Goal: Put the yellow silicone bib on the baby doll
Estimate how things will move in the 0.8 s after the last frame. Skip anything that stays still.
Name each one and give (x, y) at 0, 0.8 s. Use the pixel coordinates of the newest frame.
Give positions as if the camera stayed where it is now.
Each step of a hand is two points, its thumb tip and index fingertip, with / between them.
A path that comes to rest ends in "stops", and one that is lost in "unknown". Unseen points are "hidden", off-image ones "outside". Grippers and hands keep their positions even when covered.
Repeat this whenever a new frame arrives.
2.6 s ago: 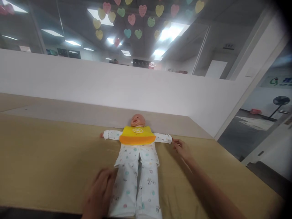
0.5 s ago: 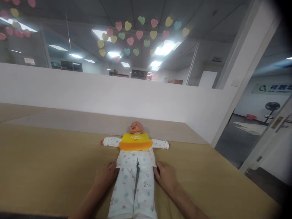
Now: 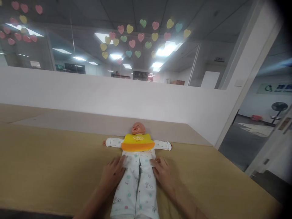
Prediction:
left hand: (121, 165)/(124, 157) (132, 165)/(134, 167)
right hand: (157, 167)/(150, 162) (142, 163)/(141, 166)

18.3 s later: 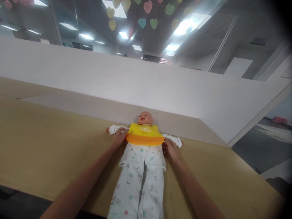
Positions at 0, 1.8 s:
baby doll in white patterned pajamas: (144, 152) (143, 161)
left hand: (126, 131)/(126, 133) (137, 119)/(139, 121)
right hand: (165, 139)/(164, 143) (154, 120)/(150, 122)

